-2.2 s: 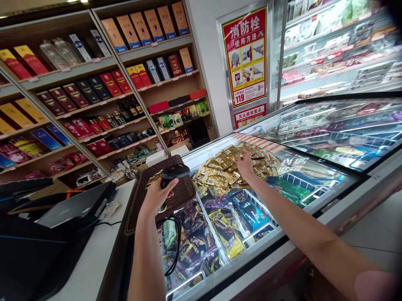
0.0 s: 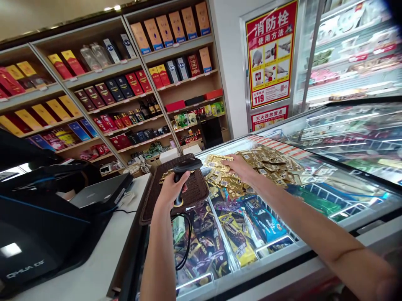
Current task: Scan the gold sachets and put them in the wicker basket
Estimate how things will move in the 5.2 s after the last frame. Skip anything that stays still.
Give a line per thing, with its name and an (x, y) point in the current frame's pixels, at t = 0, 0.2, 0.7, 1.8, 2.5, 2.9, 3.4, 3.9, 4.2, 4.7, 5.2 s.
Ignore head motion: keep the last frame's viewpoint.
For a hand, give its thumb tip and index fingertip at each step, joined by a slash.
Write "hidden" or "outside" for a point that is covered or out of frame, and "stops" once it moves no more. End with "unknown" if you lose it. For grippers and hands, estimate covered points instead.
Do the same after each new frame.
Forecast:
black barcode scanner: (186, 167) (184, 167) (186, 167) (171, 169) (142, 183) (145, 180) (159, 172) (193, 174) (192, 172) (189, 173) (176, 174)
gold sachet: (219, 161) (214, 156) (215, 157) (235, 156) hidden hidden hidden hidden hidden hidden hidden
gold sachet: hidden hidden hidden hidden (170, 190) (173, 184) (212, 164) (218, 170) (218, 169) (227, 165) hidden
left hand: (190, 172)/(186, 179) (190, 172)/(185, 179) (191, 173)/(186, 181) (178, 173)/(172, 181) (148, 182)/(147, 189) (151, 180)/(150, 187) (166, 177)/(161, 184) (197, 182)/(192, 188) (197, 180)/(189, 185) (194, 179)/(187, 186) (181, 180)/(175, 187)
right hand: (219, 163)/(222, 159) (216, 156)/(218, 152) (218, 162)/(221, 155) (238, 160)/(240, 156) (169, 197)/(172, 189) (170, 189)/(171, 184) (211, 154)/(211, 157) (212, 159)/(213, 164) (213, 158)/(214, 163) (228, 163)/(228, 165) (224, 169)/(224, 170)

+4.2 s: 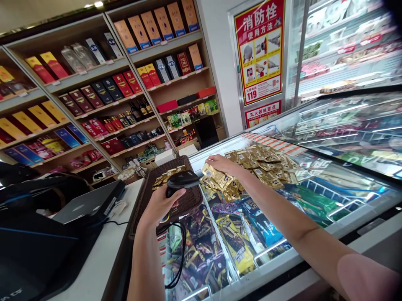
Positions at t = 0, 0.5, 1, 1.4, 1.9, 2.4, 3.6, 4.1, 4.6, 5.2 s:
black barcode scanner: (182, 181) (179, 181) (165, 183) (139, 189) (137, 189) (143, 187) (168, 181) (165, 180) (160, 180) (132, 192)
gold sachet: (212, 172) (221, 168) hidden hidden hidden hidden hidden hidden hidden hidden
gold sachet: hidden hidden hidden hidden hidden hidden (201, 171) (217, 170) hidden hidden
left hand: (187, 189)/(180, 194) (184, 188)/(178, 195) (171, 190)/(165, 196) (146, 192)/(144, 200) (144, 193)/(143, 200) (149, 191)/(148, 198) (173, 188)/(168, 194) (171, 188)/(166, 195) (166, 188)/(162, 195) (140, 193)/(139, 200)
right hand: (206, 161)/(207, 167) (222, 165)/(223, 167) (218, 172)/(218, 173) (181, 176)/(183, 174) unknown

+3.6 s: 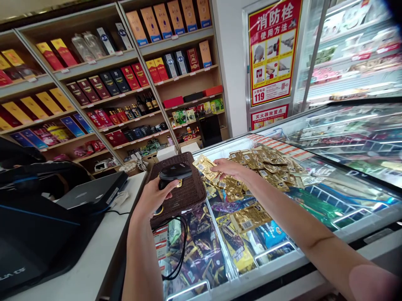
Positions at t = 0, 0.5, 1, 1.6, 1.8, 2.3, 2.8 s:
black barcode scanner: (174, 173) (171, 173) (166, 172) (138, 182) (138, 182) (147, 176) (162, 171)
gold sachet: (206, 167) (222, 167) hidden hidden hidden hidden hidden
gold sachet: hidden hidden hidden (175, 185) (176, 184) (178, 175) (201, 164)
left hand: (179, 180)/(174, 187) (177, 180)/(171, 187) (172, 180)/(166, 187) (145, 183)/(143, 191) (144, 184)/(144, 191) (154, 180)/(151, 187) (169, 178)/(163, 186)
right hand: (209, 170)/(209, 167) (229, 176)/(228, 172) (237, 185)/(238, 181) (173, 185)/(176, 179) (172, 185)/(175, 179) (182, 172)/(184, 173) (209, 165)/(210, 161)

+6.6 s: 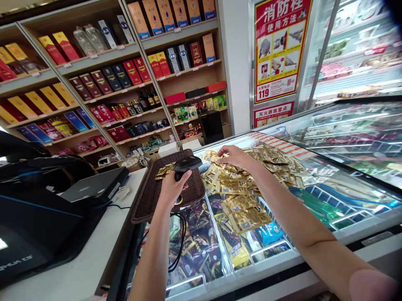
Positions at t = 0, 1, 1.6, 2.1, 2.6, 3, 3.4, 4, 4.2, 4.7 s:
black barcode scanner: (187, 165) (167, 166) (132, 177) (131, 180) (133, 177) (139, 172) (170, 167) (179, 166) stops
gold sachet: (213, 158) (224, 169) hidden hidden hidden hidden hidden hidden hidden hidden
gold sachet: hidden hidden (176, 176) (176, 176) (177, 182) (191, 174) (209, 157) (210, 161) stops
left hand: (192, 172)/(187, 177) (172, 172)/(169, 178) (138, 178)/(139, 184) (136, 180)/(139, 186) (138, 179)/(140, 184) (145, 174)/(144, 181) (176, 172)/(173, 179) (184, 173)/(179, 178) (184, 172)/(180, 176) (186, 173)/(183, 176)
right hand: (217, 162)/(219, 157) (233, 170)/(229, 167) (183, 178)/(185, 175) (175, 183)/(181, 164) (175, 179)/(178, 173) (199, 171)/(200, 168) (217, 165)/(218, 157) stops

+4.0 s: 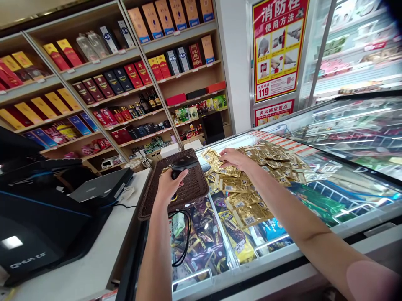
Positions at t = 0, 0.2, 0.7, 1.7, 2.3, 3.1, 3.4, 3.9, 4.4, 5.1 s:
black barcode scanner: (183, 164) (184, 163) (186, 164) (141, 178) (128, 183) (155, 172) (171, 170) (179, 168) (175, 169) (150, 174)
gold sachet: hidden hidden hidden hidden (164, 177) (179, 165) (190, 169) (203, 163) (219, 159) hidden
left hand: (188, 170)/(183, 176) (188, 169)/(184, 174) (190, 171)/(187, 174) (148, 178)/(146, 185) (135, 183)/(135, 189) (161, 175)/(160, 180) (176, 172)/(173, 178) (183, 172)/(179, 178) (180, 172)/(176, 177) (155, 176)/(153, 180)

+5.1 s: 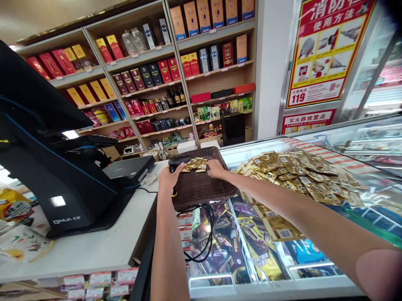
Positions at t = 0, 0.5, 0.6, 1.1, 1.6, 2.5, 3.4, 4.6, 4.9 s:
black barcode scanner: (178, 161) (173, 165) (173, 164) (173, 163) (190, 156) (211, 157) (209, 157) (167, 168) (171, 166)
gold sachet: (199, 165) (192, 166) (191, 166) (195, 164) (230, 158) (243, 156) (283, 147) hidden hidden
left hand: (183, 164)/(178, 168) (177, 166)/(174, 169) (178, 166)/(175, 169) (179, 165)/(175, 169) (196, 159)/(190, 164) (216, 163)/(212, 167) (214, 162)/(208, 166) (173, 169)/(171, 177) (177, 167)/(175, 175)

